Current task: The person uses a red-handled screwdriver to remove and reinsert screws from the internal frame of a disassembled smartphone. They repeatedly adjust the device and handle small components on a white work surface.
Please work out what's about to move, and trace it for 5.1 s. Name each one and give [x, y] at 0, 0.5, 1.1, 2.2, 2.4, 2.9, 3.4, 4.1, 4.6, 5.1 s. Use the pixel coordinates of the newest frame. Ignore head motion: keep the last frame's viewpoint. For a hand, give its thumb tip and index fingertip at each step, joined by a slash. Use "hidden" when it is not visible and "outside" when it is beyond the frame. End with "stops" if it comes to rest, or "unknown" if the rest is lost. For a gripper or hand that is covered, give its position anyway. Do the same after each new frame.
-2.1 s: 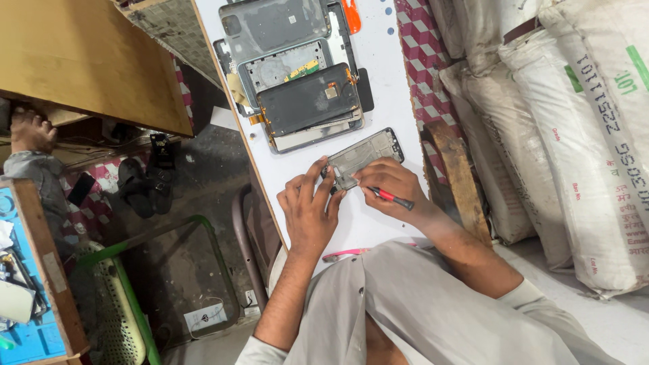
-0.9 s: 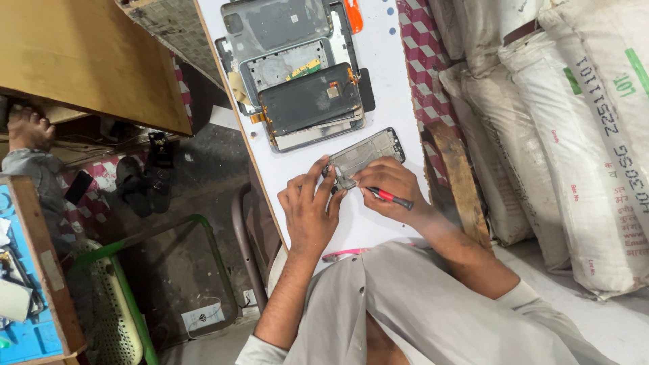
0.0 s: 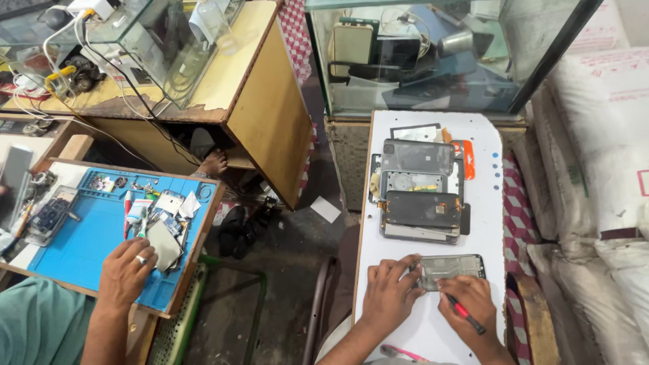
red-handled screwdriver: [461, 311] [461, 321] [456, 326] [466, 322] [462, 327] [464, 328] [459, 330] [466, 322] stops
right hand: [441, 297]/[442, 289] [443, 305]/[445, 297] [442, 304]/[441, 294] [448, 304]/[447, 295] [444, 305]/[444, 298] [445, 306]/[443, 300] [443, 309]/[441, 303] [443, 305]/[444, 299] stops

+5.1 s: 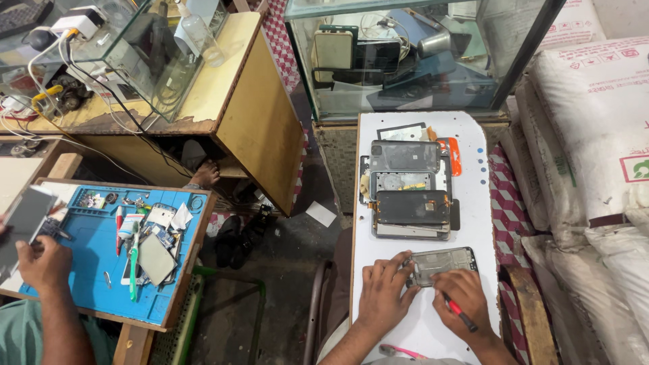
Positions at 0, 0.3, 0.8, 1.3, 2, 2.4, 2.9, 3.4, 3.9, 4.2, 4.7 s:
red-handled screwdriver: [455, 308] [457, 309] [455, 305] [456, 304] [451, 312] [449, 315] [440, 322] [443, 315] [447, 309] stops

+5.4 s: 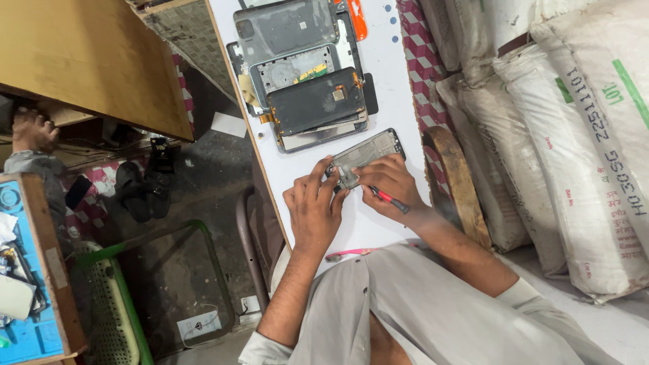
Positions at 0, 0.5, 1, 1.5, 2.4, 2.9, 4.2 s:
red-handled screwdriver: [385, 197] [387, 203] [385, 188] [386, 182] [382, 197] [386, 187] [384, 188]
smartphone internal frame: [366, 158] [368, 158] [367, 151] [367, 147] stops
left hand: [347, 193]/[336, 174] [348, 194]/[339, 173] [349, 183]/[337, 162] stops
right hand: [365, 186]/[362, 182] [367, 187]/[365, 184] [367, 176]/[364, 171] [368, 173]/[364, 167] [366, 182]/[360, 177] stops

